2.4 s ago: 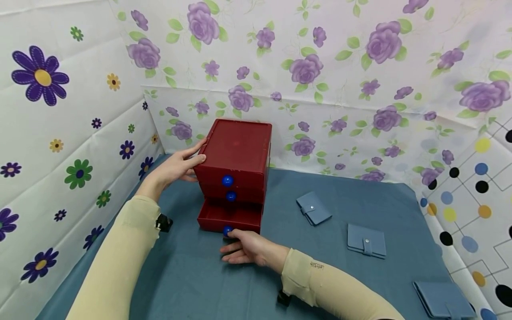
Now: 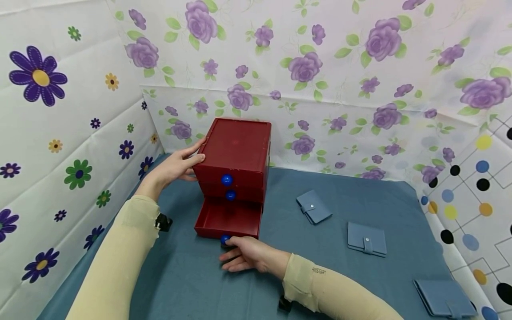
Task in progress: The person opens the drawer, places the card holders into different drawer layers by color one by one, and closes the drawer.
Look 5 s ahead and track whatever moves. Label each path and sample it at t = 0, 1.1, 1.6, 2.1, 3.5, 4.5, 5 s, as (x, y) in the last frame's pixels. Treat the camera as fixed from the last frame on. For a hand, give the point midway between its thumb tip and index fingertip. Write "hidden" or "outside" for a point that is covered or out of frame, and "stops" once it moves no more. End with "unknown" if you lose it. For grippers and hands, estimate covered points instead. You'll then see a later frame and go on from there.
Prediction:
right hand: (222, 242) (247, 226) (269, 213) (286, 207) (309, 203) (308, 209) (304, 214)

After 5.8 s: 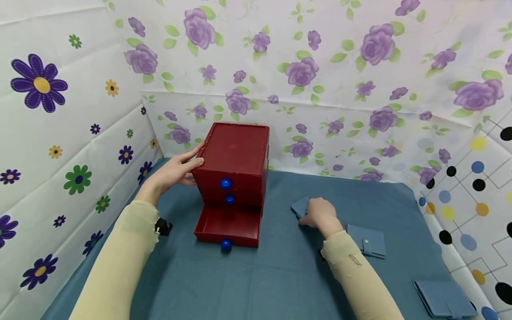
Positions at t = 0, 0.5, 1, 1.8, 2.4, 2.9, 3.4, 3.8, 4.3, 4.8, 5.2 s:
blue card holder: (303, 210) (305, 212) (307, 215) (300, 216) (291, 218) (282, 219) (270, 221) (256, 220) (243, 221) (231, 223) (220, 222)
right hand: (301, 219) (303, 214) (305, 214) (295, 214) (286, 216) (278, 219) (267, 220) (255, 221) (242, 221) (230, 222) (219, 222)

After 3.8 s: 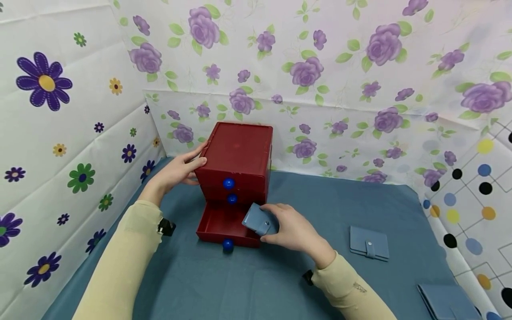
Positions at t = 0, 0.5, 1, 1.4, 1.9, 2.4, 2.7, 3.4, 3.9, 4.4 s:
blue card holder: (259, 220) (246, 222) (234, 223) (223, 222) (218, 221) (216, 220) (216, 220) (220, 223) stops
right hand: (257, 221) (245, 222) (233, 223) (222, 222) (216, 222) (214, 221) (215, 220) (213, 218) (219, 220) (234, 221)

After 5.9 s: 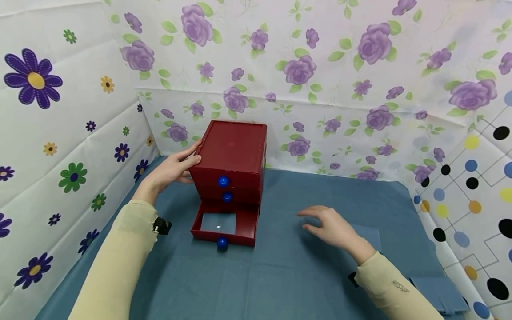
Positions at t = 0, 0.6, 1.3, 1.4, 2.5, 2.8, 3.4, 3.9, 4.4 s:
blue card holder: (366, 237) (366, 237) (358, 236) (357, 237) (356, 236) (356, 236) (351, 233) (342, 231) (327, 231)
right hand: (295, 219) (335, 225) (350, 236) (350, 236) (350, 237) (350, 236) (347, 234) (338, 231) (323, 230)

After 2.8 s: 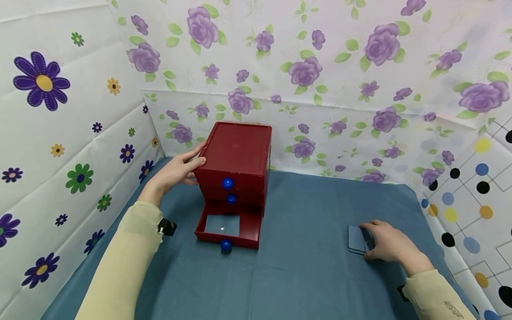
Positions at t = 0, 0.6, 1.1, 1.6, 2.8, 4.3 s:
blue card holder: (362, 240) (358, 238) (349, 236) (333, 235) (286, 227) (231, 222)
right hand: (355, 240) (353, 237) (343, 234) (328, 233) (283, 226) (228, 220)

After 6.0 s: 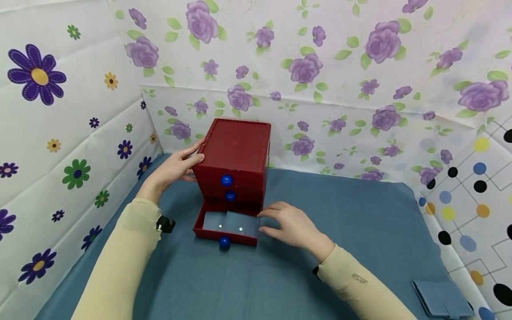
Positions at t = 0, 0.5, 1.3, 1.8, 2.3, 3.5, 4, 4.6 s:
blue card holder: (442, 299) (442, 299) (442, 299) (433, 298) (434, 301) (428, 296) (396, 272) (318, 244)
right hand: (256, 222) (306, 227) (400, 286) (408, 295) (414, 297) (411, 295) (386, 268) (311, 239)

